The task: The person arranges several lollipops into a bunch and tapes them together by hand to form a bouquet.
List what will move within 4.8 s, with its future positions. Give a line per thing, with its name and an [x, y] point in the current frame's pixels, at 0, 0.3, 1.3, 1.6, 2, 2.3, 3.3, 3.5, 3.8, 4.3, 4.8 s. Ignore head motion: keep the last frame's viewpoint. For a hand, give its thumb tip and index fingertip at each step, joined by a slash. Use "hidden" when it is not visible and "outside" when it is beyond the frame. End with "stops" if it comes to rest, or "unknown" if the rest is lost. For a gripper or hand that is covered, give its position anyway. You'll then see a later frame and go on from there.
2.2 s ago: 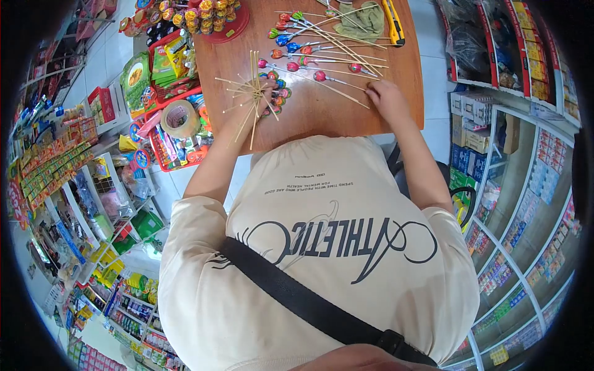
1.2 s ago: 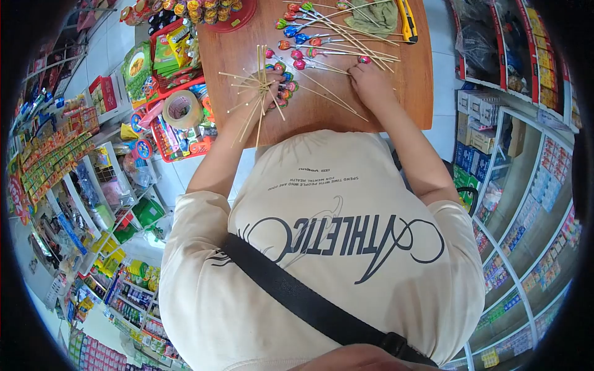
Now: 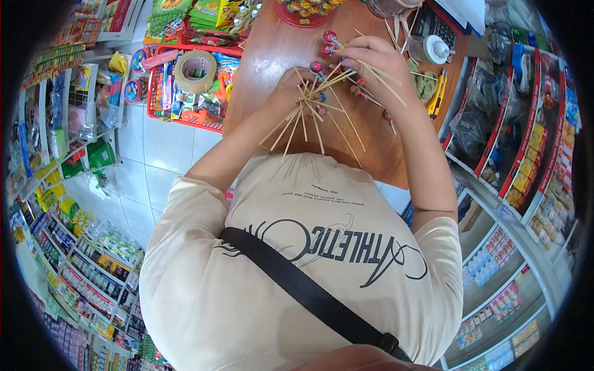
bunch of lollipops on wooden skewers: [307, 99] [308, 101] [307, 103] [310, 106] [300, 105] [304, 101] [308, 101] [308, 101] [309, 100] [311, 101] [374, 96]
pink lollipop on a wooden skewer: [347, 58] [320, 47] stops
pink lollipop on a wooden skewer: [346, 50] [329, 42] [328, 48] stops
left hand: [317, 103]/[318, 90] [316, 105]/[315, 96] [312, 102]/[318, 90] [312, 102]/[317, 88] [301, 105]/[308, 61] [276, 122]/[281, 63] [295, 107]/[306, 73] [293, 105]/[303, 74] [294, 115]/[298, 76] [297, 119]/[295, 74] [275, 117]/[257, 73]
right hand: [347, 61]/[345, 50] [352, 46]/[347, 39] [287, 103]/[295, 89] [291, 102]/[295, 95] [281, 106]/[286, 103] [288, 98]/[292, 97] [290, 97]/[297, 94] [291, 96]/[299, 91] [292, 96]/[295, 90] [293, 88]/[296, 93] [385, 75]/[373, 95]

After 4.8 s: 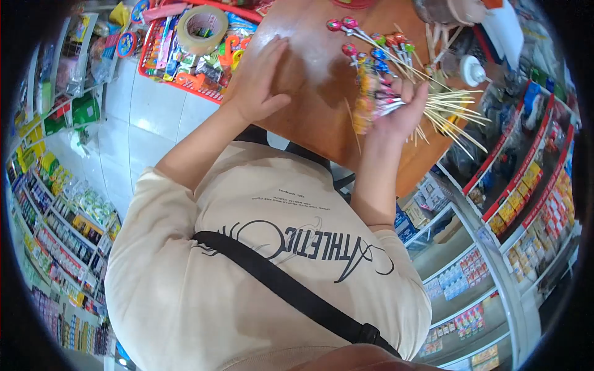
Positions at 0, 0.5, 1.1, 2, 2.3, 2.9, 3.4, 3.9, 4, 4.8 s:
bunch of lollipops on wooden skewers: [408, 103] [490, 196] [478, 179] [482, 191] [464, 186] [459, 187] [449, 169] [440, 159] [438, 157] [430, 159]
left hand: [293, 99]/[282, 42] [473, 150]/[470, 91] [451, 143]/[453, 99] unknown
right hand: [426, 84]/[408, 101] [516, 185]/[503, 183] [500, 166]/[487, 169] [502, 181]/[492, 182] [475, 172]/[465, 174] [438, 155]/[439, 142] [422, 138]/[419, 126] [412, 132]/[407, 123] [411, 132]/[407, 123] [408, 136]/[402, 138]

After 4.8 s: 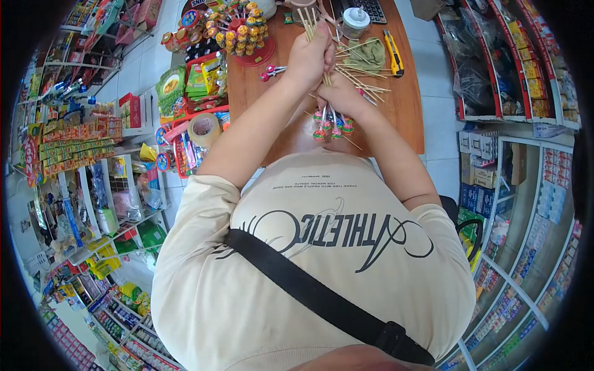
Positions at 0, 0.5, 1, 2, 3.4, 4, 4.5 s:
bunch of lollipops on wooden skewers: [327, 83] [339, 81] [351, 67] [420, 62] [293, 117] stops
left hand: [321, 22]/[325, 45] [341, 40]/[323, 23] [337, 92]/[335, 63] [313, 70]/[306, 50] [276, 116]/[273, 99] [292, 134]/[283, 100] [294, 136]/[291, 106]
right hand: [312, 88]/[316, 94] [321, 72]/[325, 81] [342, 49]/[343, 61] [443, 42]/[438, 59] [281, 116]/[285, 121] [280, 123]/[279, 118] [279, 116]/[279, 111]

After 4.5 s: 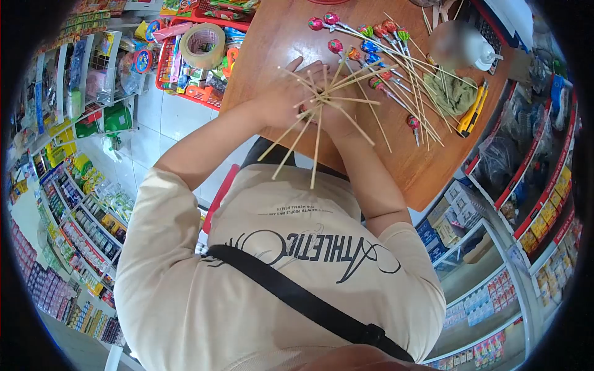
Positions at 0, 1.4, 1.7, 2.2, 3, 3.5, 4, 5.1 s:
bunch of lollipops on wooden skewers: [321, 98] [326, 95] [313, 92] [310, 93] [328, 94] [334, 108] [296, 160] [403, 181]
left hand: [310, 123]/[329, 84] [319, 110]/[334, 83] [325, 105]/[340, 78] [327, 108]/[341, 82] [328, 113]/[341, 87] [338, 151]/[346, 136] [297, 198]/[305, 182] [410, 217]/[423, 176]
right hand: [306, 94]/[310, 86] [310, 90]/[326, 73] [311, 91]/[319, 78] [308, 93]/[309, 82] [310, 88]/[318, 72] [323, 85]/[323, 80] [277, 147]/[283, 140] [385, 175]/[390, 154]

